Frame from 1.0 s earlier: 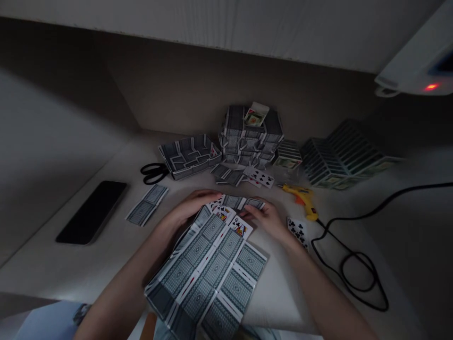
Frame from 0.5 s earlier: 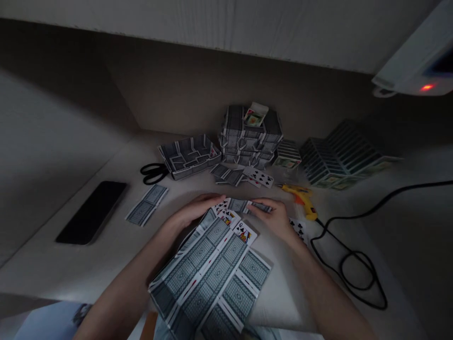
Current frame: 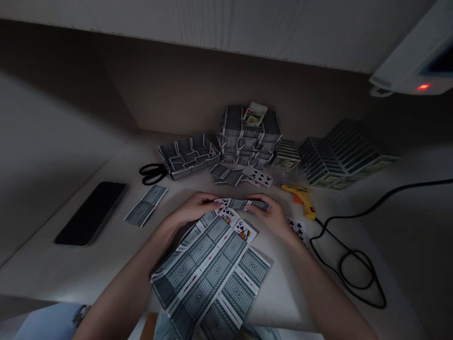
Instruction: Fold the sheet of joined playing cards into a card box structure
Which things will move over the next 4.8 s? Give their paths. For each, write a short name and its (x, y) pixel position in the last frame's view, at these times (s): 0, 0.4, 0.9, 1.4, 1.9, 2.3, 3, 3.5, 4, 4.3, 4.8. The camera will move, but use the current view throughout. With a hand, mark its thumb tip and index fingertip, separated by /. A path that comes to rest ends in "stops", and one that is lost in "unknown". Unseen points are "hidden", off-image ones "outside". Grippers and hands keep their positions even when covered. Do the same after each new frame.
large sheet of joined playing cards: (211, 267) (211, 267) (211, 263) (207, 257) (194, 226) (193, 217) stops
small folded playing card panel: (242, 204) (247, 205) (249, 211) (248, 211) (255, 208) (251, 213) stops
left hand: (223, 205)/(226, 203) (222, 203)/(225, 204) (216, 215)/(218, 204) (202, 214)/(196, 220) (219, 196)/(222, 187) (234, 216)/(230, 198) (239, 224)/(237, 198) (241, 225)/(237, 203) (238, 221)/(239, 195) (240, 221)/(240, 197) (241, 219)/(238, 200)
right hand: (247, 207)/(248, 200) (253, 204)/(253, 201) (252, 207)/(251, 199) (251, 205)/(248, 200) (259, 199)/(258, 186) (253, 202)/(251, 191) stops

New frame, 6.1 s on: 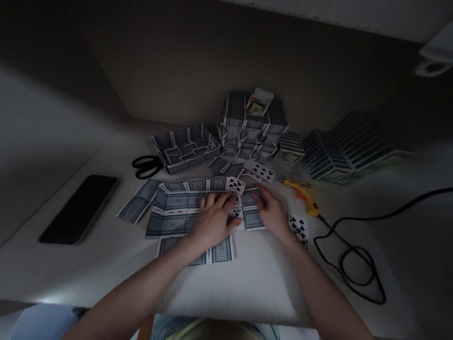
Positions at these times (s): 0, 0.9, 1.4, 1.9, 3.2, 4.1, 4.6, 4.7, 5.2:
left hand: (240, 219)/(239, 197) (240, 223)/(239, 196) (242, 217)/(240, 193) (239, 210)/(239, 192) (237, 208)/(241, 195) (244, 234)/(240, 211) stops

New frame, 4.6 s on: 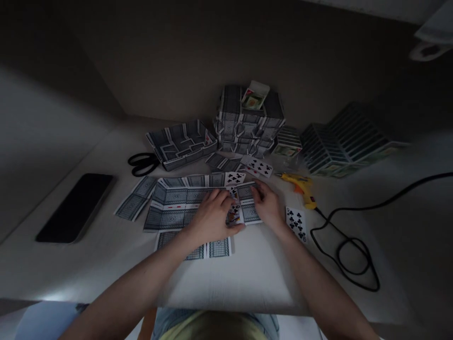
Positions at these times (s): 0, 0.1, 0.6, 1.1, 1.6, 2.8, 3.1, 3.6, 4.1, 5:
right hand: (253, 189)/(252, 180) (253, 190)/(252, 180) (253, 191)/(252, 181) (253, 190)/(252, 180) (253, 190)/(252, 180) (245, 198)/(252, 181) stops

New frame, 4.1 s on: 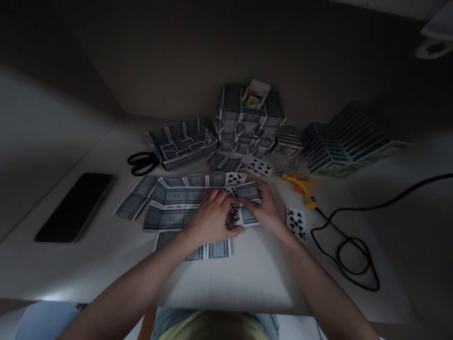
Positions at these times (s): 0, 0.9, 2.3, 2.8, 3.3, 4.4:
left hand: (239, 228)/(236, 208) (240, 228)/(236, 209) (239, 226)/(237, 207) (240, 229)/(238, 208) (216, 203)/(218, 195) (217, 207)/(219, 200)

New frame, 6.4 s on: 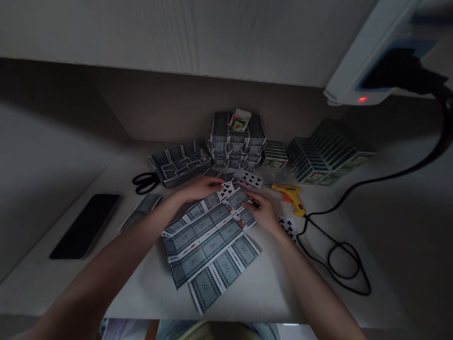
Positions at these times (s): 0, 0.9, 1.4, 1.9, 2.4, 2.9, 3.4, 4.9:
large sheet of joined playing cards: (209, 243) (209, 252) (211, 258) (213, 258) (222, 259) (228, 258) (228, 262) (229, 262)
left hand: (225, 187)/(229, 186) (224, 191)/(226, 193) (227, 191)/(233, 201) (227, 194)/(231, 201) (221, 194)/(226, 198) (218, 204)/(226, 199) (216, 207)/(225, 201) (223, 211)/(231, 202)
right hand: (244, 204)/(244, 193) (247, 197)/(236, 210) (244, 205)/(240, 207) (240, 208)/(232, 206) (241, 202)/(236, 205) (240, 202)/(234, 201) (240, 204)/(233, 198) (241, 213)/(235, 204)

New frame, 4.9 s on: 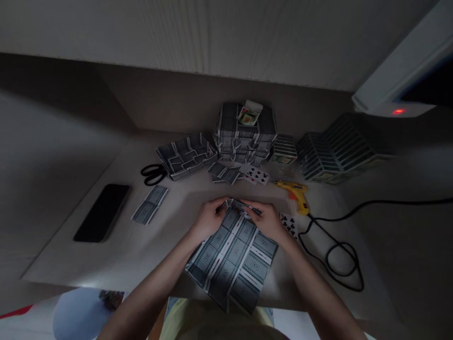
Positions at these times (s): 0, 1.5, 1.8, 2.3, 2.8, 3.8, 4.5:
large sheet of joined playing cards: (232, 255) (233, 255) (230, 247) (228, 248) (228, 246) (225, 214) (219, 221)
left hand: (228, 208)/(235, 199) (228, 210)/(234, 199) (230, 200)/(236, 194) (220, 214)/(225, 194) (206, 223)/(208, 216) unknown
right hand: (245, 210)/(240, 201) (249, 210)/(239, 201) (248, 204)/(239, 198) (246, 211)/(238, 197) (239, 210)/(232, 195) (240, 205)/(249, 172) (231, 211)/(239, 177)

